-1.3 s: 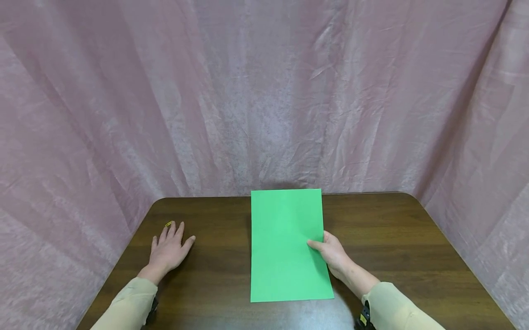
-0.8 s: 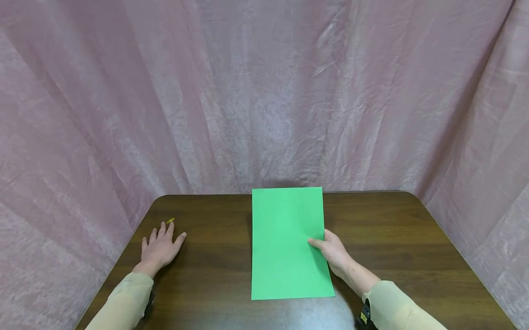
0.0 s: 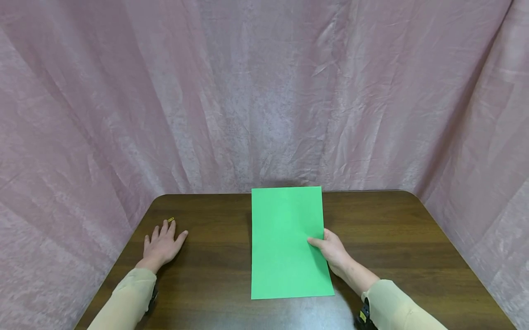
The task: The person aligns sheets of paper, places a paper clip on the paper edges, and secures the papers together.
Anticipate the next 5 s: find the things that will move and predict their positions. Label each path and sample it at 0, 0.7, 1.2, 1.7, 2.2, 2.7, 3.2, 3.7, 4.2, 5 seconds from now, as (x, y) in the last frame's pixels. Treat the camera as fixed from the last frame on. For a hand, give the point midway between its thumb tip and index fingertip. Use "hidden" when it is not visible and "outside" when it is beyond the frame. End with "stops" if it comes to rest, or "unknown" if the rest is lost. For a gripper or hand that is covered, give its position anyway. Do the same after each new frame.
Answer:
yellow paper clip: (171, 219) (171, 219) (171, 219) (172, 220) (174, 220) (181, 221) (193, 220) (205, 220) (218, 222) (230, 228)

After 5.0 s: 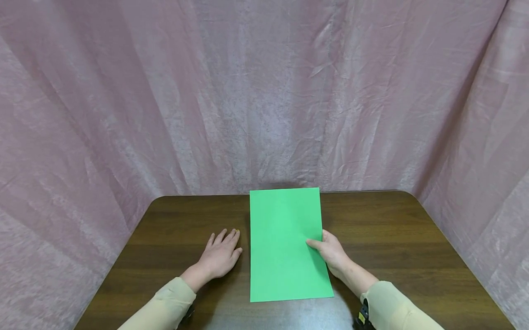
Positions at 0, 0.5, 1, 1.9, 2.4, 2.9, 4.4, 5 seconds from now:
left hand: (238, 239) (235, 234) (228, 230) (231, 230) (232, 231) (231, 232) (228, 225) (229, 222)

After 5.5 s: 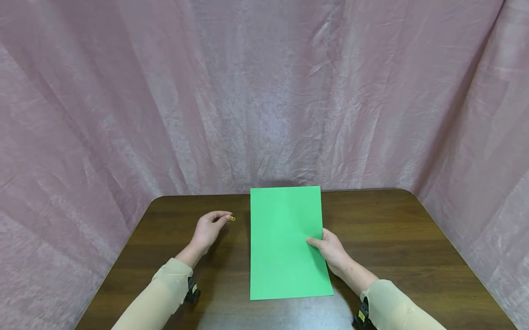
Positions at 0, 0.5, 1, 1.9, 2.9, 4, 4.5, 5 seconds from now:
yellow paper clip: (232, 218) (235, 217) (236, 214) (237, 207) (241, 196) stops
left hand: (229, 214) (231, 214) (233, 211) (231, 203) (234, 192) stops

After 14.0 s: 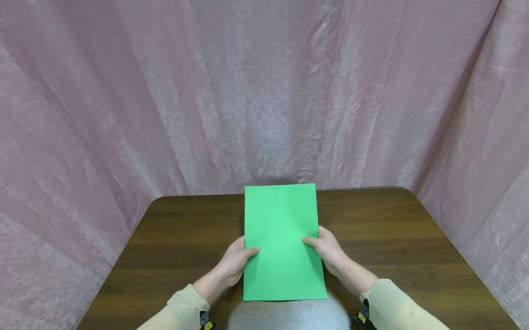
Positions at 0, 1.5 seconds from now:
right hand: (301, 231) (311, 240)

